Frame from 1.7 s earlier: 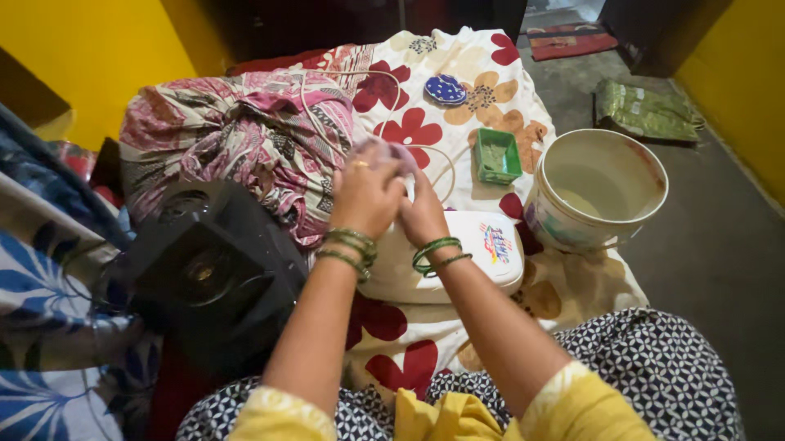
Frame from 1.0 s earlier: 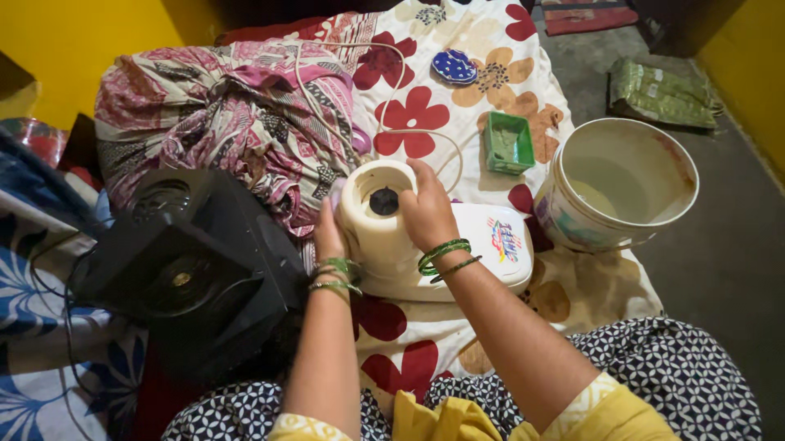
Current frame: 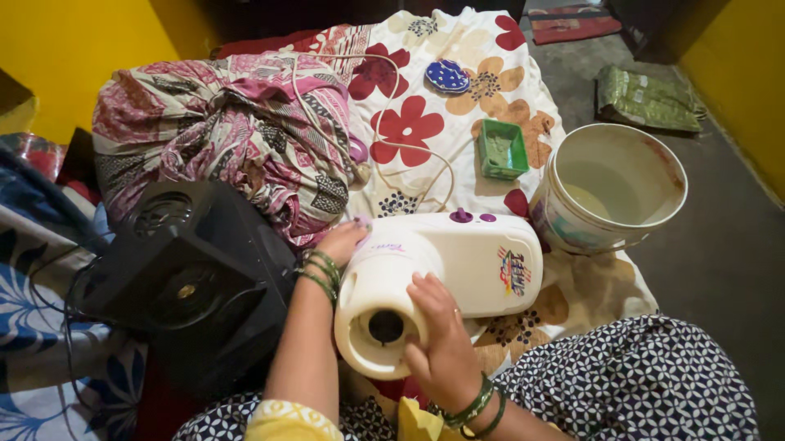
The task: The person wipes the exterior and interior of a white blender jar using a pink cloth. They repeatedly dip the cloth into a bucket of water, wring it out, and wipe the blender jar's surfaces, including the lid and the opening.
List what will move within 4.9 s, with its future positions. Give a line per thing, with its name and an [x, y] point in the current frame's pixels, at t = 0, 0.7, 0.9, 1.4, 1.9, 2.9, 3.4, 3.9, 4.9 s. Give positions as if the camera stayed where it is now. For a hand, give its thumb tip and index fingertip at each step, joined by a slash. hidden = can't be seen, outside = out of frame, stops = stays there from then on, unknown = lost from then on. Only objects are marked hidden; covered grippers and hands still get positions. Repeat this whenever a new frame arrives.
white blender base: [429, 276] [434, 274] [432, 273] [422, 261] [419, 259] [419, 258] [418, 248] [421, 257] [428, 258]
pink cloth: [362, 223] [380, 225] [361, 225] [339, 258] [424, 303] [425, 273] [418, 273] [456, 224] [442, 276]
left hand: [366, 234]/[364, 234] [376, 238]/[379, 235] [359, 231]/[364, 229] [346, 265]/[351, 259] [424, 296]/[411, 291] [415, 186]/[388, 156] [421, 188]/[369, 157] [422, 191]/[371, 161] [420, 195]/[374, 164]
right hand: [413, 340]/[413, 287] [413, 335]/[411, 282] [413, 337]/[409, 285] [413, 222]/[412, 188] [407, 204]/[408, 177] [440, 289]/[439, 270] [409, 310]/[397, 296] [470, 230]/[466, 208] [472, 267]/[457, 252]

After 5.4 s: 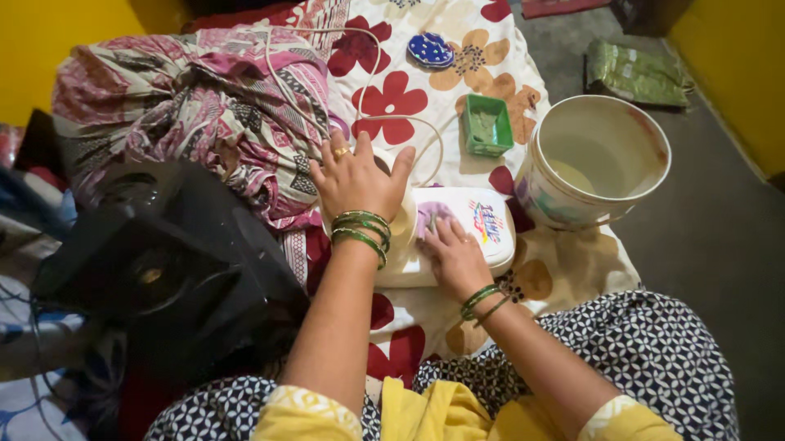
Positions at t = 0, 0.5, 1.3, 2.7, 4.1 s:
pink cloth: [432, 218] [436, 191] [462, 236] [507, 230] [500, 240]
left hand: [411, 151]/[358, 131] [406, 145]/[361, 138] [404, 160]/[359, 144] [398, 156]/[361, 148] [393, 157]/[357, 143]
right hand: [440, 256]/[427, 228] [452, 218]/[443, 192] [456, 263]/[461, 259] [512, 251]/[521, 244] [499, 250]/[510, 247]

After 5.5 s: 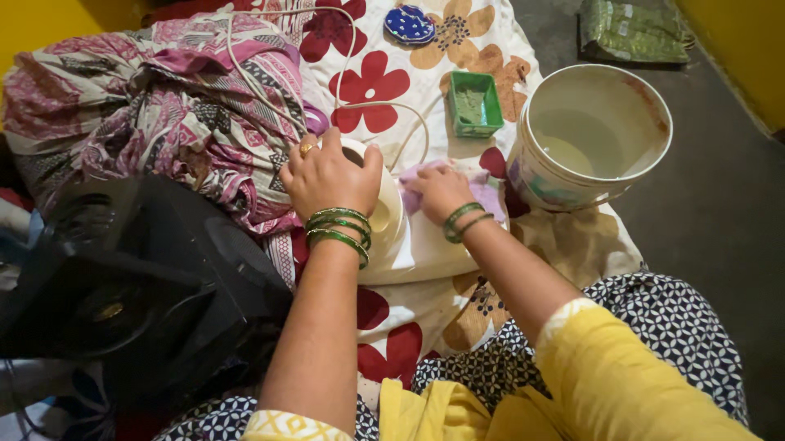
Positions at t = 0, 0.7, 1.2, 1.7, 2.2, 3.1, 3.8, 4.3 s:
white blender base: [405, 227] [406, 248] [405, 236] [391, 221] [406, 233] [400, 233] [396, 230] [397, 226]
pink cloth: [472, 194] [435, 263] [460, 201] [415, 170] [429, 224] [444, 205] [468, 209] [427, 173]
right hand: [420, 194]/[406, 186] [440, 270]/[434, 258] [464, 221]/[471, 186] [424, 200]/[407, 175] [431, 268]/[414, 257] [428, 243]/[415, 223] [436, 227]/[427, 225] [406, 195]/[398, 184]

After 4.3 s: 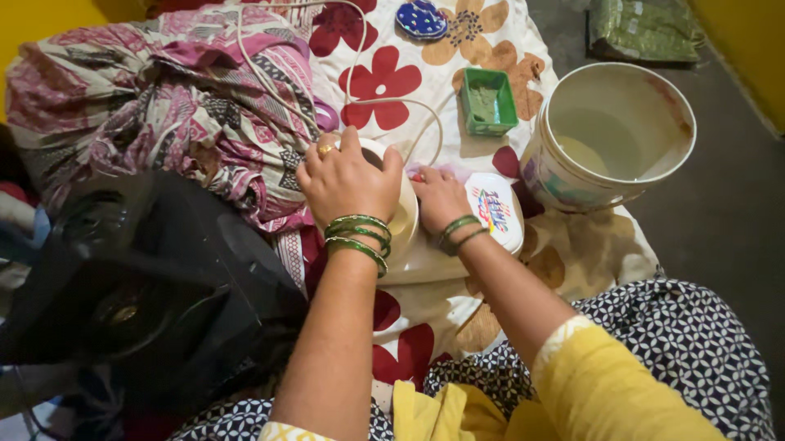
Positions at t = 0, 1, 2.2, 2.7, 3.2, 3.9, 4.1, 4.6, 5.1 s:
white blender base: [415, 228] [434, 252] [423, 288] [423, 288] [423, 288] [423, 288] [423, 288] [405, 244] [408, 236]
pink cloth: [435, 173] [485, 277] [490, 257] [432, 228] [427, 246] [381, 240] [325, 214] [349, 204] [388, 172]
left hand: [385, 149]/[348, 132] [384, 147]/[345, 135] [441, 260]/[430, 215] [413, 214]/[418, 206] [367, 213]/[383, 194] [345, 239]/[341, 206] [289, 200]/[275, 171] [347, 230]/[352, 199] [372, 140]/[374, 140]
right hand: [414, 194]/[406, 183] [504, 252]/[508, 245] [497, 219]/[472, 184] [506, 264]/[479, 230] [508, 215]/[500, 210] [455, 202]/[447, 181] [429, 173]/[426, 150] [413, 179]/[389, 153] [434, 189]/[433, 145]

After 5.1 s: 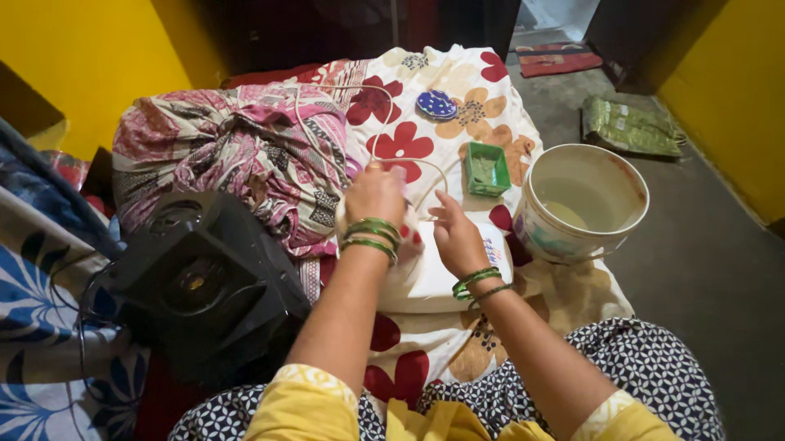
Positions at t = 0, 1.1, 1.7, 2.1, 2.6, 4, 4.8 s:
pink cloth: [402, 208] [386, 201] [379, 182] [332, 292] [318, 264] [375, 206] [368, 210]
left hand: [391, 182]/[393, 183] [387, 215]/[391, 213] [368, 196]/[374, 190] [316, 217]/[312, 221] [337, 259]/[336, 260] [373, 219]/[372, 214] [366, 210]/[361, 211]
right hand: [439, 225]/[439, 191] [401, 194]/[398, 184] stops

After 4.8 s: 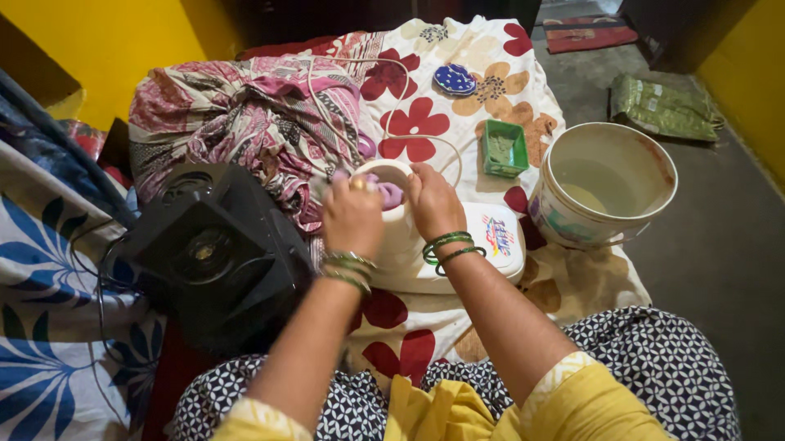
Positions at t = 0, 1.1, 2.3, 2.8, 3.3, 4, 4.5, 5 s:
pink cloth: [380, 192] [378, 191] [396, 177] [342, 196] [335, 197] [389, 226] [399, 177] [397, 186]
left hand: [379, 192]/[374, 193] [377, 216]/[382, 213] [400, 194]/[399, 192] [397, 181]/[386, 186] [400, 185]/[387, 186] [392, 181]/[380, 182] [409, 203]/[405, 198] [408, 215]/[402, 210]

